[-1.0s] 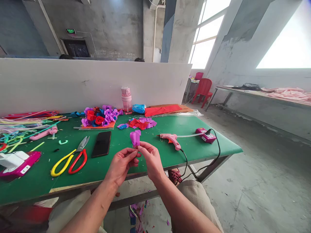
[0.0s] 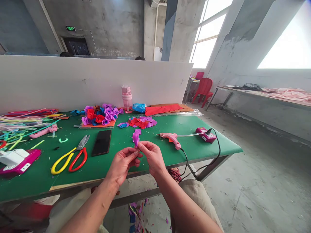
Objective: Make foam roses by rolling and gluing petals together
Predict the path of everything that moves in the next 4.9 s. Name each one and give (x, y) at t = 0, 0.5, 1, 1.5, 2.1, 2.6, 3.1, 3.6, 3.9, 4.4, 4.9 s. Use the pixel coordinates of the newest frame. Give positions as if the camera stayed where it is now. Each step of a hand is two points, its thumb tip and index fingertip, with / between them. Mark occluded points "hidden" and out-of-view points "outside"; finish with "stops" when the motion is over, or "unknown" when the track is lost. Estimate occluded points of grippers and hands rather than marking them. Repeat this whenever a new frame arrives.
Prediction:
purple foam rosebud: (136, 140) (136, 140) (136, 140) (136, 140) (135, 139) (135, 139) (136, 140) (135, 140) (135, 139) (135, 148) (136, 144)
right hand: (139, 144)/(137, 146) (138, 144)/(136, 146) (139, 144)/(137, 147) (138, 145)/(136, 146) (140, 142)/(136, 144) (137, 145)/(134, 147) (139, 145)/(137, 148) (137, 148)/(134, 147) (141, 142)/(137, 142) (135, 148)/(133, 151) (133, 152)/(131, 150)

